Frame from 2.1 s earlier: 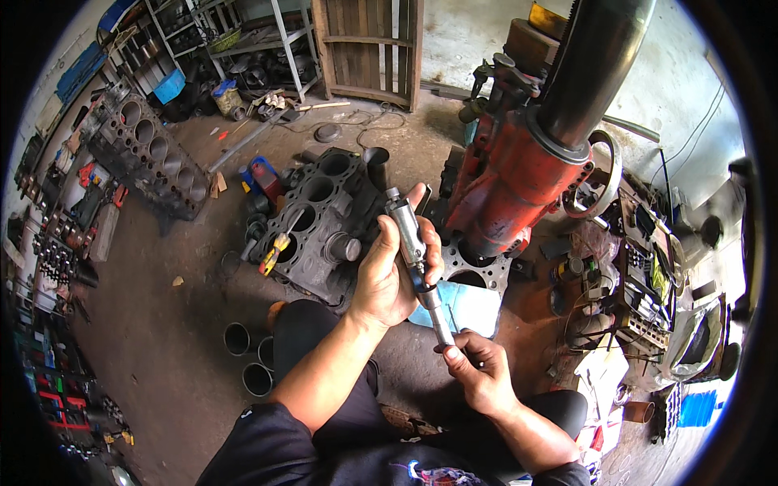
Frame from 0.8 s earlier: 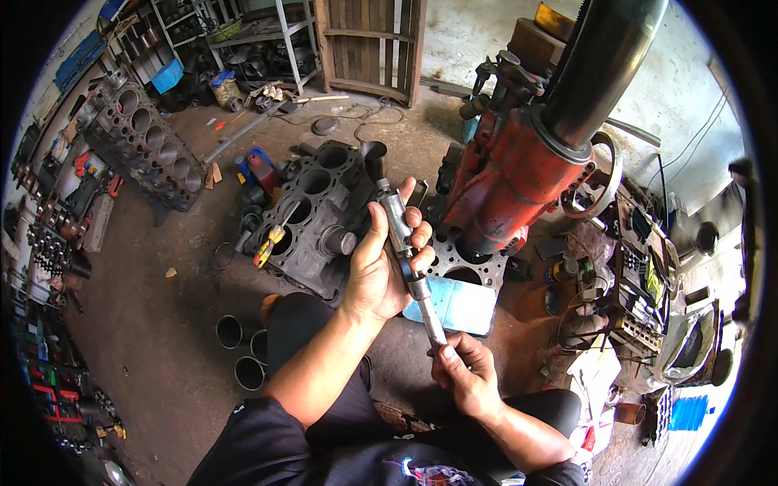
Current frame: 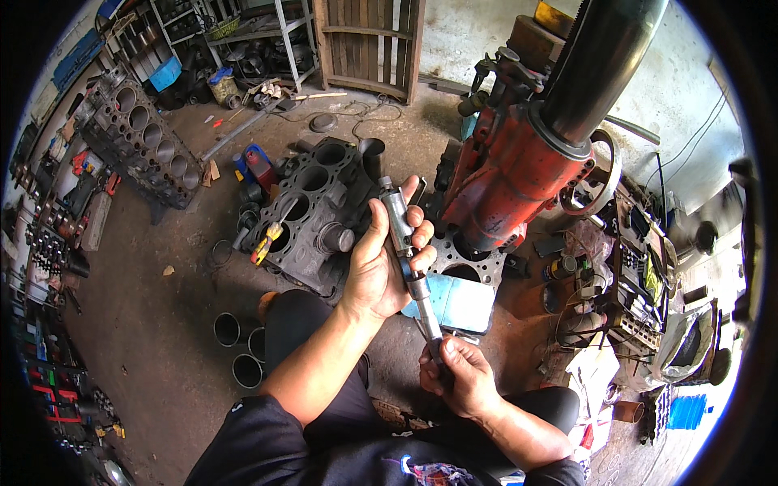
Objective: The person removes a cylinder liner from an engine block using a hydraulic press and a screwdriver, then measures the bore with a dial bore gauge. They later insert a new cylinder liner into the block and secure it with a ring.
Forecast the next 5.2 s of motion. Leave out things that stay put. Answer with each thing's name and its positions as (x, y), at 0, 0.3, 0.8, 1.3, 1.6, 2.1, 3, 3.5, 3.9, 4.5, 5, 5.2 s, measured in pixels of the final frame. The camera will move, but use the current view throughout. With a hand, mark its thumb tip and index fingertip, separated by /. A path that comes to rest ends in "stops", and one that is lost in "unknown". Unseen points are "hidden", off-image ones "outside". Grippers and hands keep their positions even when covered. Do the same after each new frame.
silver micrometer gauge: (411, 269) (412, 271) (409, 273) (410, 274) (410, 274) (439, 283) (451, 287) stops
thin metal hex key: (419, 329) (419, 330) (414, 333) (414, 333) (414, 334) (463, 311) (463, 318) (481, 287) stops
right hand: (446, 343)/(424, 359) (445, 342)/(421, 362) (441, 346)/(414, 365) (438, 347)/(413, 365) (438, 349)/(414, 365) (478, 324)/(464, 320) (468, 333)/(466, 318) (448, 313)/(457, 308) (448, 317)/(456, 314) stops

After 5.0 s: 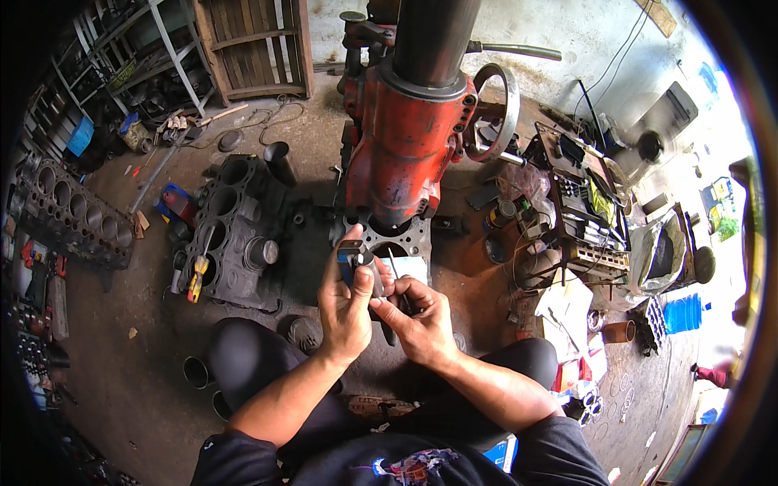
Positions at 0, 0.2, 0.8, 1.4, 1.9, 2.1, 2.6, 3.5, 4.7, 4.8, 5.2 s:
silver micrometer gauge: (367, 275) (367, 275) (350, 282) (328, 298) (287, 263) hidden hidden (236, 204) (263, 224) stops
thin metal hex key: (394, 266) (394, 266) (376, 297) (349, 319) (349, 292) hidden hidden (342, 298) hidden hidden (354, 303)
right hand: (373, 305)/(380, 299) (372, 306)/(380, 300) (385, 311)/(375, 300) (361, 331)/(348, 326) (345, 311)/(334, 284) (317, 325)/(316, 324) (322, 337)/(327, 348) (322, 334)/(328, 340) (332, 332)/(329, 355) (332, 332)/(329, 354) (332, 339)/(343, 348)

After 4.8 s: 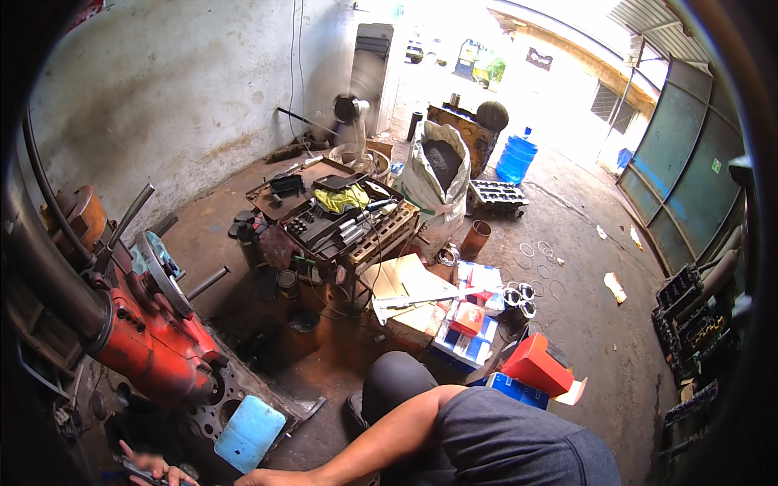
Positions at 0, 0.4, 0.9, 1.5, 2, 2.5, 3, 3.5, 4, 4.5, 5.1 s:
silver micrometer gauge: (142, 474) (143, 473) (150, 480) (164, 482) (176, 485) outside stops

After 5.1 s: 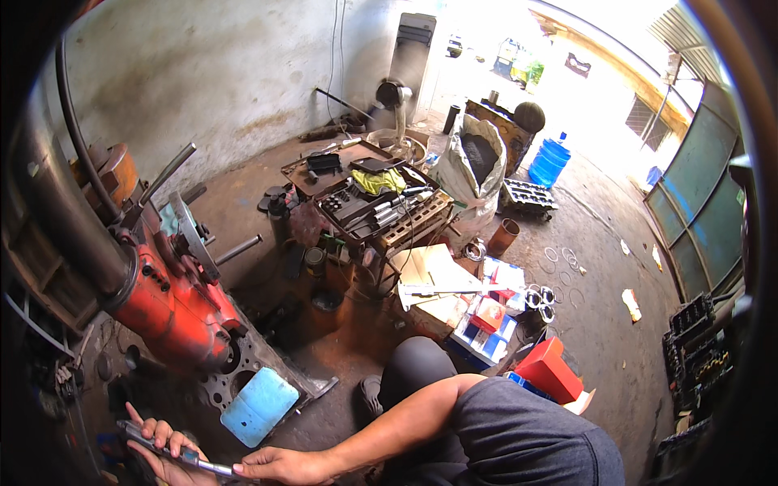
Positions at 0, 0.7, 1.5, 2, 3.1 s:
silver micrometer gauge: (182, 454) (191, 450) (191, 451) (191, 453) (339, 251)
left hand: (125, 446)/(129, 399) (136, 441)/(136, 398) (133, 443)/(134, 399) (132, 444)/(134, 399) (279, 409)/(290, 407)
right hand: (234, 471)/outside (258, 461)/(272, 481) (263, 467)/(278, 481) (264, 466)/(279, 483) (327, 274)/(333, 277)

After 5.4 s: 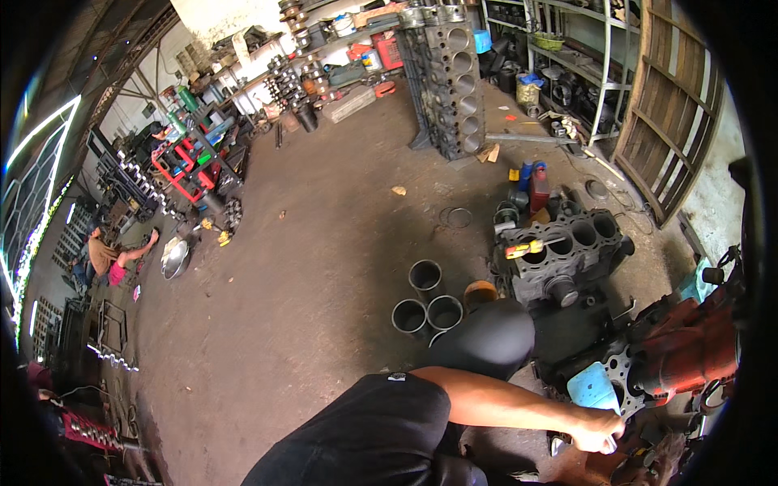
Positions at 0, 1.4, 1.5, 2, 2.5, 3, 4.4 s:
small metal cutter bit: hidden (635, 424) (631, 428) (629, 393) (628, 392) (628, 390) hidden
yellow-handled screwdriver: (532, 248) (533, 246) (533, 245) (532, 240) (605, 353) (607, 342) (605, 352)
left hand: (595, 453)/(604, 439) (525, 253)/(523, 239) (522, 254)/(518, 244) (521, 249)/(518, 235) (593, 342)/(599, 328) (595, 336)/(603, 321) (598, 348)/(592, 343)
right hand: (635, 465)/(650, 452) (626, 432)/(631, 428) (622, 431)/(634, 424) (621, 403)/(630, 401) (620, 396)/(628, 398) (619, 392)/(626, 396) (626, 387)/(633, 393)

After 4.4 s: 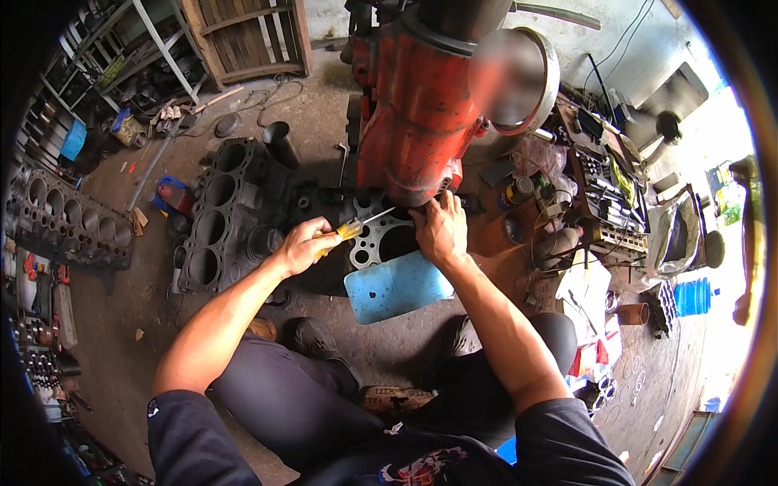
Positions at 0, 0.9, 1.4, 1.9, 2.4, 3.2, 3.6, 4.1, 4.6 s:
yellow-handled screwdriver: (350, 230) (348, 234) (348, 224) (351, 228) (351, 236) (213, 254) (200, 261) (199, 274) (199, 274)
left hand: (338, 239)/(330, 242) (334, 230)/(337, 251) (340, 237)/(325, 228) (351, 241)/(329, 245) (352, 248)/(330, 250) (219, 267)/(210, 263) (196, 258)/(173, 241) unknown
right hand: (413, 213)/(426, 205) (413, 214)/(423, 208) (414, 215)/(420, 205) (415, 214)/(418, 199) (417, 216)/(416, 202) (533, 313)/(545, 291) (602, 211)/(579, 190) (620, 18)/outside (549, 64)/(549, 72)

